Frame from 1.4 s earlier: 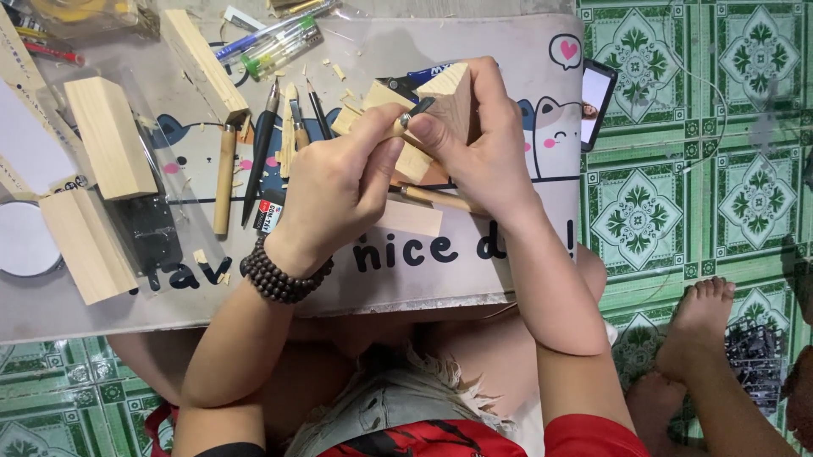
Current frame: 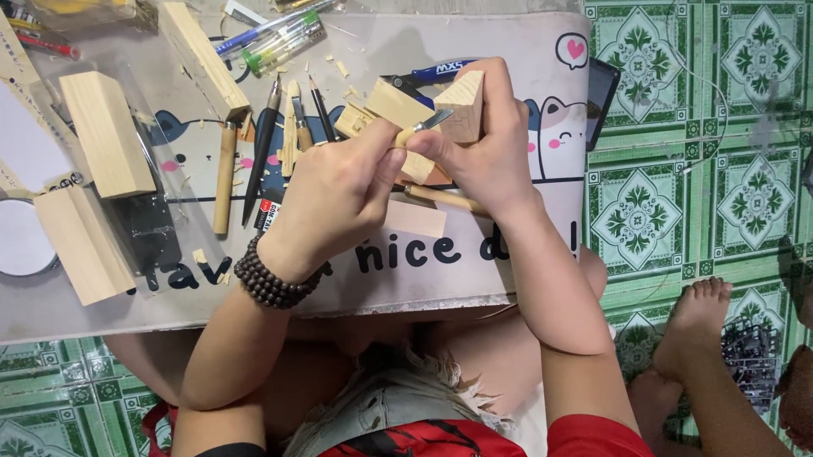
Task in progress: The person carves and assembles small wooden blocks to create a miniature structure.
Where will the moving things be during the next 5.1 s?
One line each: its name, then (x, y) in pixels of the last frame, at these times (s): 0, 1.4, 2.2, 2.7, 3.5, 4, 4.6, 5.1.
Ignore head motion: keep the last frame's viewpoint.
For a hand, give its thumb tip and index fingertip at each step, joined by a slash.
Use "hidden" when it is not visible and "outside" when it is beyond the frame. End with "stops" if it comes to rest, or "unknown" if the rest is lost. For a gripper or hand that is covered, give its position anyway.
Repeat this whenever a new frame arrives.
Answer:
wooden-handled carving knife: (405, 136) (405, 127) (402, 122) (402, 113) (400, 126) (403, 119) (386, 109) (380, 85)
left hand: (394, 152)/(391, 155) (397, 144)/(392, 149) (387, 141)/(383, 143) (399, 127)/(396, 128) (390, 138)/(386, 146) (386, 132)/(382, 136) (390, 115)/(391, 94) (376, 118)/(376, 35)
right hand: (403, 143)/(455, 89) (409, 129)/(441, 96) (396, 123)/(450, 115) (405, 113)/(434, 113) (396, 127)/(442, 92) (399, 117)/(441, 106) (413, 110)/(429, 97) (415, 107)/(435, 106)

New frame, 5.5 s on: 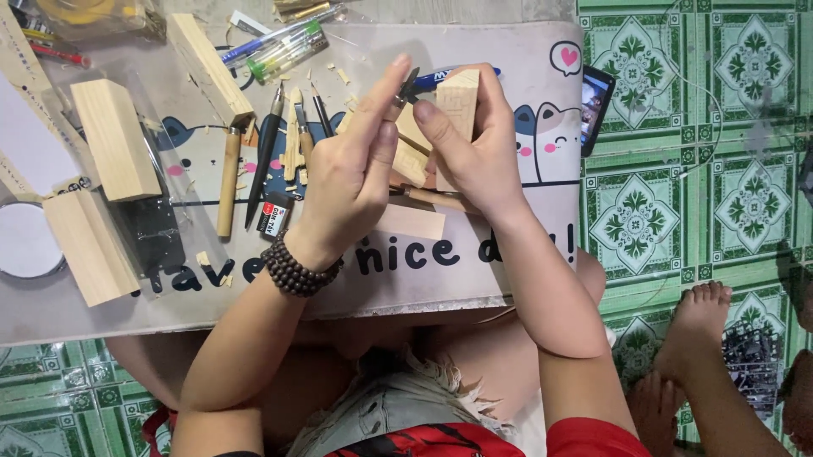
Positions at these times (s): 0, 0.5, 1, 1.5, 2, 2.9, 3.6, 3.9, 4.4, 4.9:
wooden-handled carving knife: (395, 107) (403, 121) (407, 127) (407, 123) (406, 126) (401, 133) (405, 129) (408, 124) (405, 120) (399, 134)
wooden block with whittled edge: (457, 105) (442, 114) (446, 109) (444, 109) (443, 111) (443, 117) (441, 116) (441, 115) stops
left hand: (392, 127)/(399, 66) (401, 136)/(398, 128) (396, 138)/(395, 138) (397, 136)/(393, 141) (393, 137)/(389, 141) (394, 132)/(385, 144) (389, 138)/(386, 147) (395, 135)/(391, 142) (398, 134)/(393, 137) (393, 137)/(388, 148)
right hand: (419, 111)/(440, 91) (427, 137)/(426, 90) (405, 130)/(431, 98) (407, 126)/(427, 102) (399, 129)/(432, 109) (401, 132)/(425, 107) (399, 129)/(437, 118) (402, 125)/(434, 120) (409, 117)/(426, 115) (399, 133)/(435, 106)

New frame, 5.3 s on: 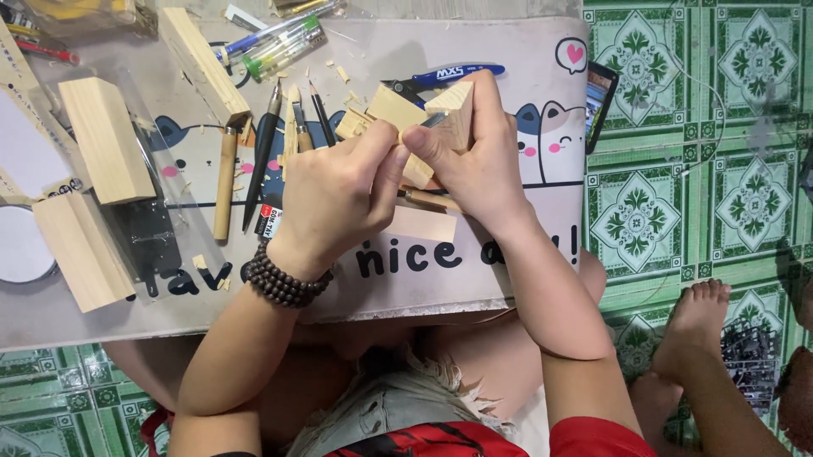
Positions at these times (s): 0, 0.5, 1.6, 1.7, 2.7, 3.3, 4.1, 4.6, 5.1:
wooden-handled carving knife: (403, 135) (400, 134) (409, 126) (408, 127) (399, 133) (412, 121) (401, 134) stops
right hand: (403, 138)/(444, 104) (398, 133)/(438, 109) (415, 114)/(431, 124) (415, 117)/(436, 118) (401, 133)/(440, 103) (407, 115)/(441, 113) (407, 129)/(431, 105) (406, 131)/(440, 100) (404, 132)/(441, 106)

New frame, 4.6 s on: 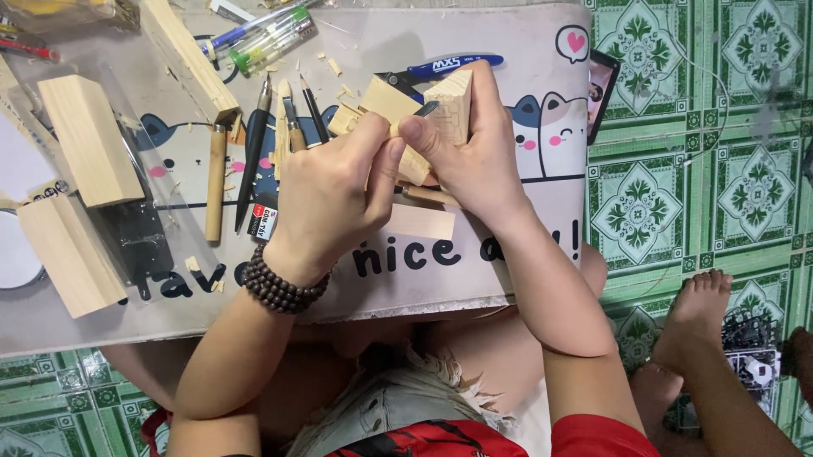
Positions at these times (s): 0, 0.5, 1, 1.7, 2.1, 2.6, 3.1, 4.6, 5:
wooden-handled carving knife: (395, 128) (394, 129) (394, 130) (394, 130) (397, 120) (397, 107) (365, 119) (353, 107) (276, 84)
wooden block with whittled edge: (450, 105) (448, 109) (447, 110) (447, 112) (444, 108) (423, 117) (426, 136) (411, 132) (410, 58)
left hand: (391, 137)/(380, 151) (390, 138)/(379, 155) (391, 138)/(379, 155) (389, 137)/(378, 151) (387, 128)/(378, 136) (381, 125)/(384, 115) (412, 147)/(406, 128) (387, 119)/(393, 96) (327, 93)/(339, 64)
right hand: (400, 126)/(436, 92) (398, 127)/(437, 98) (398, 127)/(436, 99) (403, 131)/(434, 94) (399, 115)/(430, 103) (379, 116)/(412, 115) (389, 187)/(425, 101) (405, 154)/(401, 99) (425, 133)/(466, 31)

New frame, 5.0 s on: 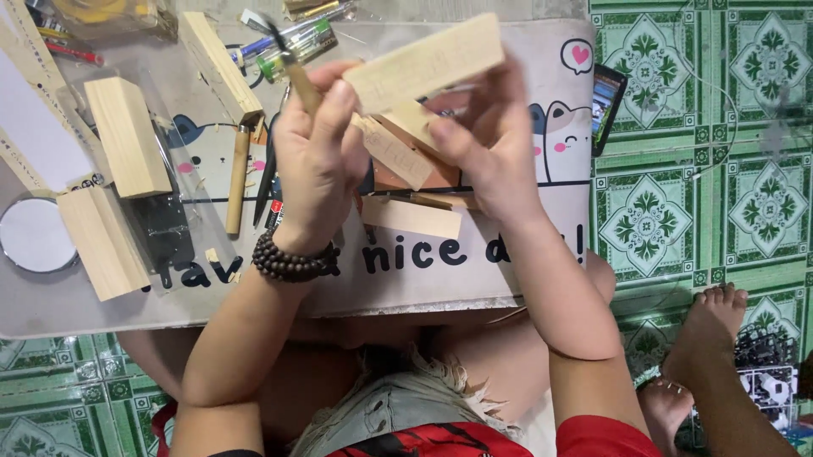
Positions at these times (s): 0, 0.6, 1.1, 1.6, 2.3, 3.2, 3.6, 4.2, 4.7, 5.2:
wooden-handled carving knife: (302, 86) (346, 109) (404, 127) (407, 133) (407, 127) (367, 112) (344, 105) (293, 79) (317, 110) (356, 101)
wooden block with whittled edge: (423, 63) (404, 141) (457, 109) (452, 113) (444, 110) (418, 137) (410, 135) (434, 135) (434, 133) (414, 142)
left hand: (347, 94)/(359, 70) (381, 126)/(392, 103) (399, 132)/(390, 135) (397, 151)/(392, 145) (392, 142)/(394, 132) (385, 121)/(395, 99) (324, 103)/(354, 62) (323, 93)/(339, 91) (364, 111)/(360, 125) (360, 133)/(347, 122)
right hand: (436, 132)/(474, 40) (430, 182)/(405, 96) (422, 135)/(446, 85) (410, 149)/(457, 99) (405, 133)/(453, 77) (401, 155)/(422, 100) (400, 154)/(400, 94) (428, 128)/(421, 119) (445, 111)/(451, 121) (427, 125)/(448, 146)

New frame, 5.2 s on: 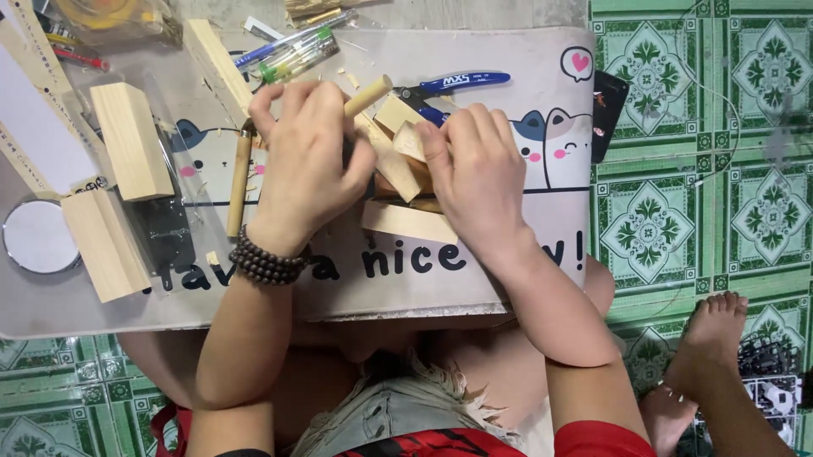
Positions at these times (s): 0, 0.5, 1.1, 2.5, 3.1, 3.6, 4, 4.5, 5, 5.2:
wooden-handled carving knife: (356, 104) (374, 123) (372, 137) (377, 136) (365, 148) (375, 155) (376, 154) (244, 76) (244, 147) (243, 173)
wooden block with whittled edge: (412, 142) (410, 145) (392, 154) (399, 157) (384, 176) (384, 180) (395, 177) (403, 190) stops
wooden block with carved notches: (391, 163) (395, 168) (367, 177) (386, 184) (391, 204) (388, 203) (400, 204) (399, 217) stops
plain pale wooden block: (398, 116) (398, 116) (398, 116) (397, 141) (388, 142) (380, 143) (391, 142) (403, 162) stops
left hand: (360, 135)/(347, 124) (390, 190)/(373, 117) (378, 187)/(361, 142) (381, 201)/(384, 114) (369, 221)/(365, 137) (384, 223)/(371, 142) (381, 223)/(373, 143) (271, 94)/(283, 114) (262, 167)/(221, 139) (248, 200)/(224, 160)
right hand: (424, 125)/(445, 146) (421, 125)/(442, 135) (412, 140)/(421, 134) (414, 136)/(420, 124) (384, 156)/(389, 140) (398, 163)/(396, 136) (411, 167)/(405, 132) (509, 113)/(506, 118) (509, 188)/(509, 196) (509, 235)/(494, 231)

